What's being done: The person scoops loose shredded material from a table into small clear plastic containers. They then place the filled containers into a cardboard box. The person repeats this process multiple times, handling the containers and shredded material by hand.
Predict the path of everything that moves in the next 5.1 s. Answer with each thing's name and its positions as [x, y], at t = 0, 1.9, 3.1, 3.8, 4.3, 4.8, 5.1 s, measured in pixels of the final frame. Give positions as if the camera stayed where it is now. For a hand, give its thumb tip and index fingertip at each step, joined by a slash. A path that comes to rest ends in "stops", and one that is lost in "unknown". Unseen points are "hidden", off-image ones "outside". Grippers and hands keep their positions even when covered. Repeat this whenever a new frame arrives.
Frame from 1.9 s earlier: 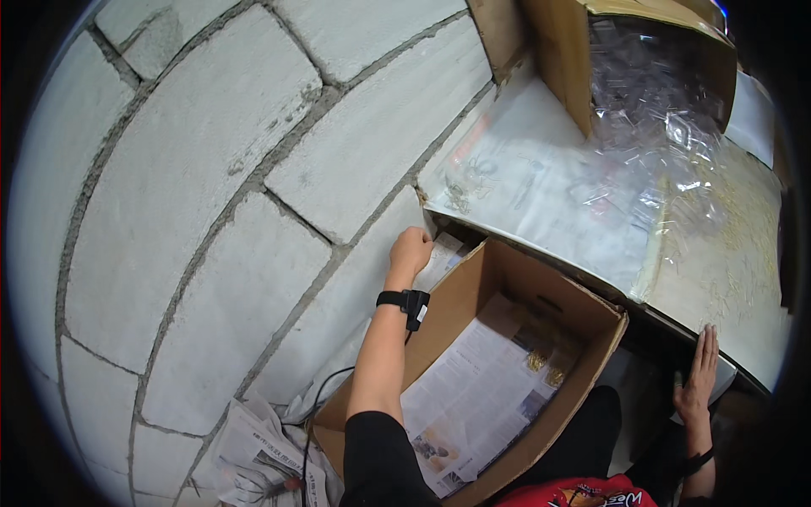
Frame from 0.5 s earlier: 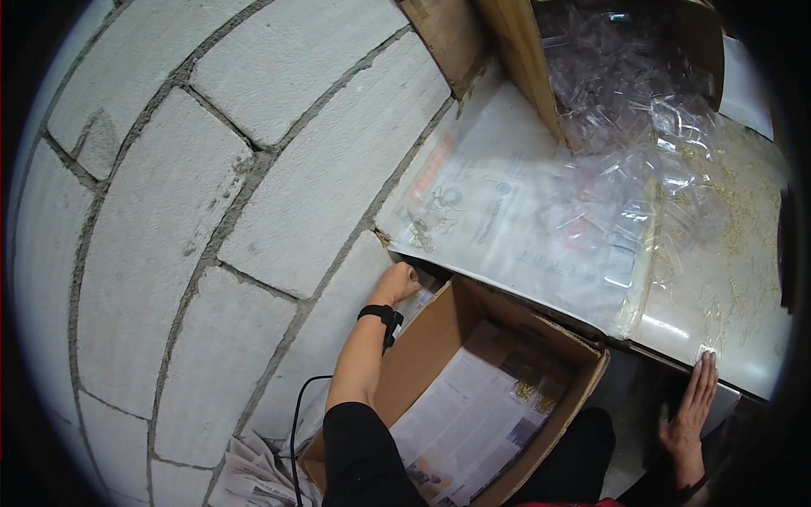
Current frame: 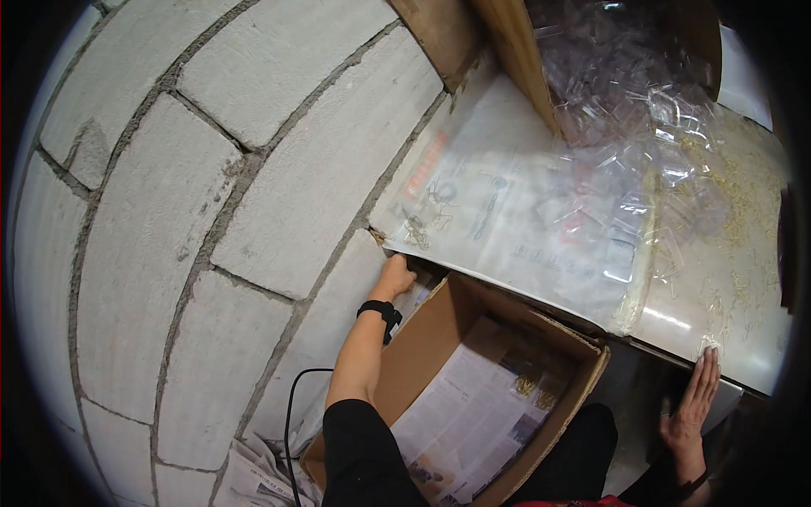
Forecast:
small clear plastic container: hidden hidden [659, 250] [673, 303] [630, 411] [628, 442] [617, 439]
left hand: [412, 276]/[407, 267] [609, 258]/[595, 261] [661, 266]/[656, 253] [665, 298]/[659, 291] [619, 402]/[622, 396] [624, 427]/[632, 426] [603, 441]/[616, 421]
right hand: [676, 402]/[705, 356] [659, 410]/[690, 357] [757, 354]/[759, 333] [752, 381]/[760, 359] [737, 401]/[746, 385] [763, 319]/[762, 314] [756, 310]/[754, 305]

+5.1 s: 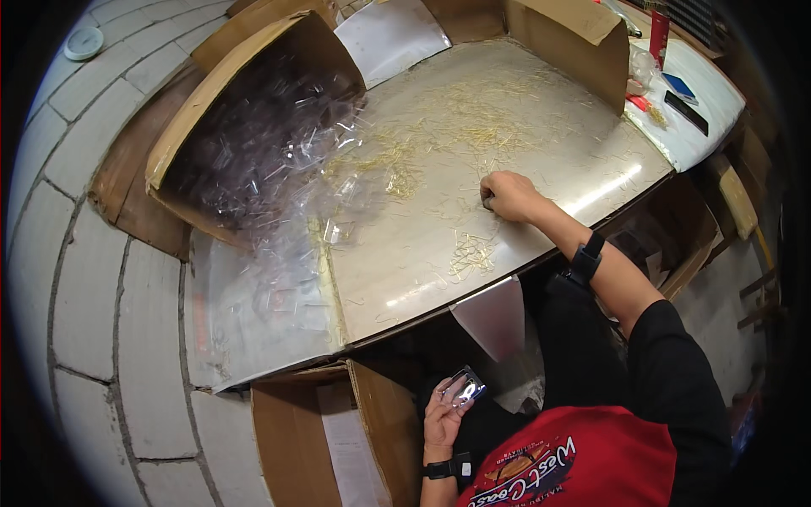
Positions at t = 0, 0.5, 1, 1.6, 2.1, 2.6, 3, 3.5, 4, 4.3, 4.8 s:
small clear plastic container: [464, 389] [479, 384] [472, 391] [480, 410] [496, 375] [511, 366] [510, 363] [515, 362] [500, 391] [484, 385] [492, 375]
bunch of thin gold shreds: [471, 255] [471, 255] [471, 255] [471, 255] [471, 255] [465, 264] [510, 357] [514, 354] [493, 388] [473, 382] [481, 375]
left hand: [450, 401]/[450, 379] [467, 389]/[466, 374] [447, 393]/[462, 384] [455, 405]/[472, 396] [471, 364]/[488, 361] [488, 349]/[504, 343] [484, 350]/[499, 344] [490, 346]/[509, 342] [490, 367]/[502, 363] [460, 369]/[477, 372] [482, 364]/[484, 360]
right hand: [492, 202]/[489, 199] [480, 177]/[475, 166] [429, 264]/[423, 265] [427, 316]/[416, 319] [505, 178]/[519, 149] [483, 247]/[470, 225] [425, 263]/[415, 239] [535, 317]/[515, 309] [517, 388]/[496, 379] [600, 212]/[601, 187] [489, 213]/[504, 182]

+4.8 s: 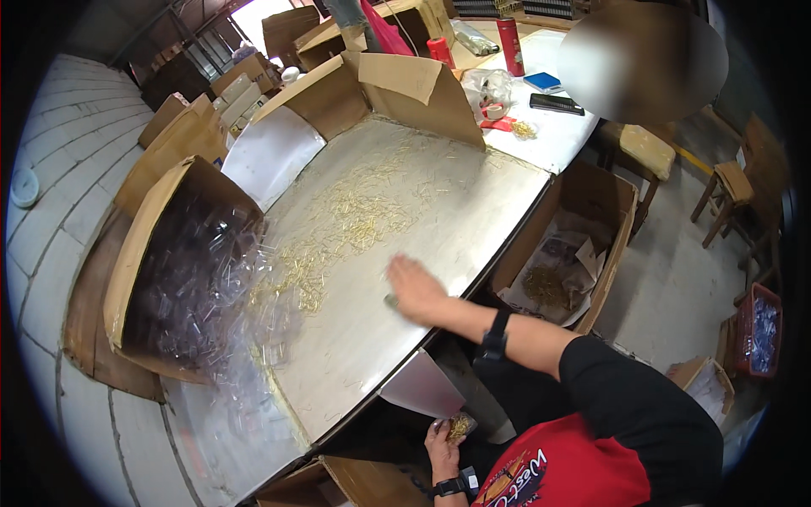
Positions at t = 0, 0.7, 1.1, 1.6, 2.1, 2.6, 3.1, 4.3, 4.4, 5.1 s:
small clear plastic container: [459, 427] [474, 415] [475, 412] [462, 430] [446, 436] [439, 433] [423, 440] [369, 487] [371, 488] hidden
bunch of thin gold shreds: [459, 427] [475, 413] [477, 411] [464, 430] [447, 434] [441, 432] [421, 441] [370, 487] [372, 488] hidden
left hand: [444, 422]/[446, 417] [448, 405]/[459, 398] [445, 404]/[459, 394] [446, 426]/[453, 418] [445, 451]/[432, 423] [432, 440]/[429, 422] [393, 440]/[404, 427] [361, 494]/[362, 493] [363, 496]/[365, 494] [279, 446]/[282, 441]
right hand: [388, 299]/[393, 266] [346, 365]/[332, 345] [441, 395]/[411, 392] [477, 411]/[458, 405] [452, 401]/[444, 399] [449, 412]/[442, 409] [447, 449]/[418, 438] [482, 372]/[448, 370] [476, 376]/[445, 374] [324, 295]/[321, 276]

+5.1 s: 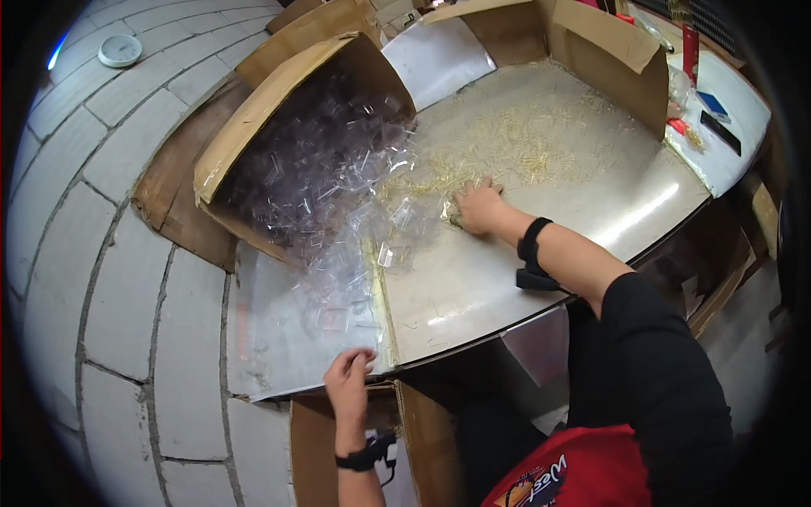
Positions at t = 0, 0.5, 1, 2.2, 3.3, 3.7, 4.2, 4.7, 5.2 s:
small clear plastic container: hidden hidden [426, 269] [485, 407] [512, 393] [475, 374] [380, 304] [468, 348] [470, 384]
small clear plastic container: hidden hidden hidden hidden hidden [476, 364] [426, 277] [420, 309] [420, 309]
bunch of thin gold shreds: [459, 203] [525, 251] stops
left hand: [360, 355]/[366, 351] [406, 236]/[399, 234] [431, 282]/[431, 277] [470, 405]/[477, 396] [473, 375]/[503, 366] [435, 355]/[468, 344] [377, 300]/[371, 288] [450, 328]/[445, 309] [455, 373]/[454, 355]
right hand: [469, 213]/[470, 193] [575, 234]/[565, 220] [591, 238]/[583, 227] [583, 237]/[577, 216] [521, 376]/[517, 365] [486, 368]/[483, 350] [442, 280]/[442, 270] [551, 221]/[548, 217] [553, 228]/[548, 225]

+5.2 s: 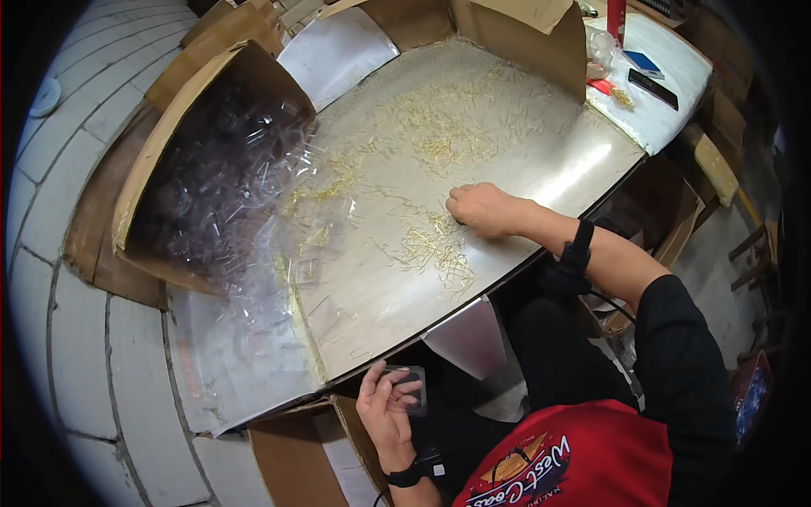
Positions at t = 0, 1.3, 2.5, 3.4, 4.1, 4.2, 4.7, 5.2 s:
small clear plastic container: [404, 390] [418, 405] [489, 386] [502, 374] [472, 392] [475, 390] [472, 389] [478, 384]
bunch of thin gold shreds: [435, 246] [435, 246] [436, 254] [501, 374] [472, 391] [475, 389] [474, 390] [479, 384]
left hand: [386, 382]/[383, 363] [405, 407]/[404, 401] [462, 367]/[475, 362] [475, 364]/[491, 357] [450, 385]/[466, 378] [455, 382]/[467, 375] [460, 382]/[467, 376] [455, 370]/[471, 367]
right hand: [468, 213]/[462, 211] [479, 213]/[478, 210] [415, 239]/[406, 211] [525, 330]/[504, 321] [468, 209]/[450, 195] [461, 176]/[445, 160] [497, 198]/[475, 188] [385, 263]/[383, 228]

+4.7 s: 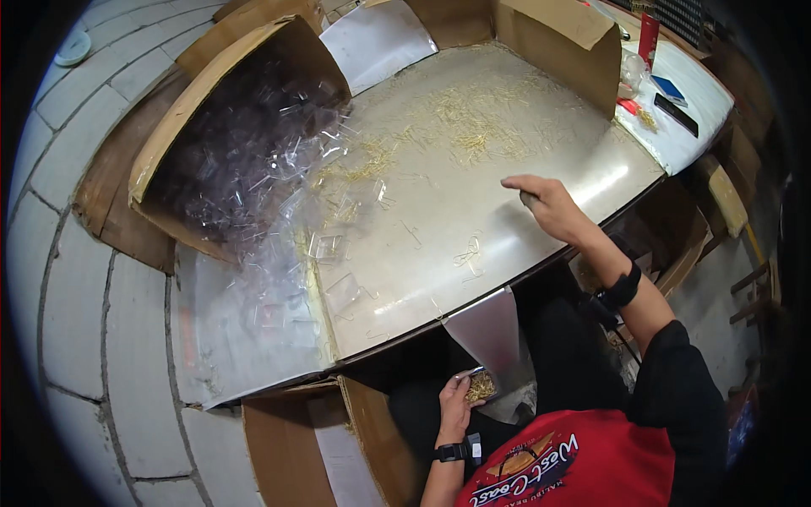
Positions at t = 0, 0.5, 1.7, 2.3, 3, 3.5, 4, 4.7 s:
small clear plastic container: [476, 387] [484, 381] [497, 381] [506, 376] [481, 389] [491, 384] [403, 395] [334, 423]
bunch of thin gold shreds: [478, 388] [484, 381] [495, 381] [506, 376] [481, 391] [491, 384] [402, 395] [335, 423]
left hand: [465, 378]/[473, 373] [462, 365]/[479, 364] [473, 370]/[485, 368] [482, 357]/[495, 350] [469, 373]/[480, 366] [468, 374]/[486, 364] [367, 397]/[384, 383] [329, 431]/[328, 430]
right hand: [527, 196]/[507, 184] [409, 248]/[410, 214] [437, 304]/[423, 294] [478, 339]/[464, 315] [512, 393]/[491, 379] [503, 362]/[492, 348] [515, 330]/[499, 319] [489, 353]/[475, 346]

